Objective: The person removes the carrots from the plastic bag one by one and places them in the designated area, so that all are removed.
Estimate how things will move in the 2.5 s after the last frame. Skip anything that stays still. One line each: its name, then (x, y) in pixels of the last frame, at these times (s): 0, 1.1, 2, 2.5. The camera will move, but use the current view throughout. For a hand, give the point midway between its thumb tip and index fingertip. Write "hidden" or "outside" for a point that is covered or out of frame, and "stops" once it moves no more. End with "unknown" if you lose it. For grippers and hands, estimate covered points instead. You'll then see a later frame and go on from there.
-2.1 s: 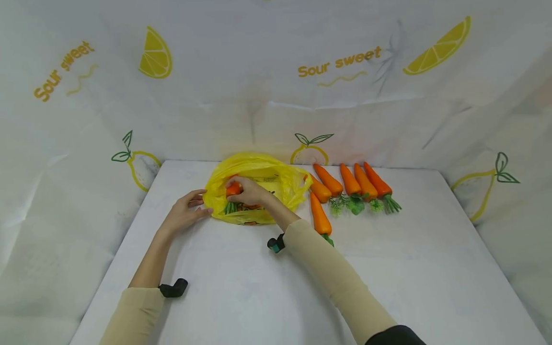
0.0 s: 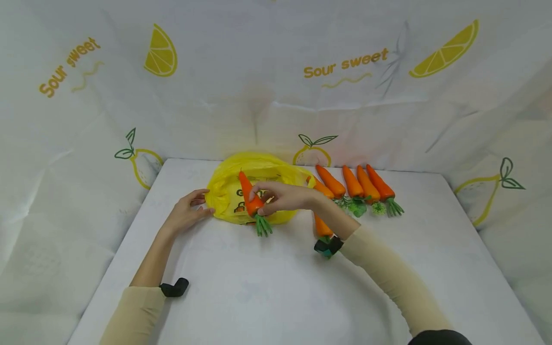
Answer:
orange carrot with green stalks: (251, 197) (342, 204) (351, 226) (348, 225)
right hand: (260, 208) (355, 219) (363, 238) (358, 238)

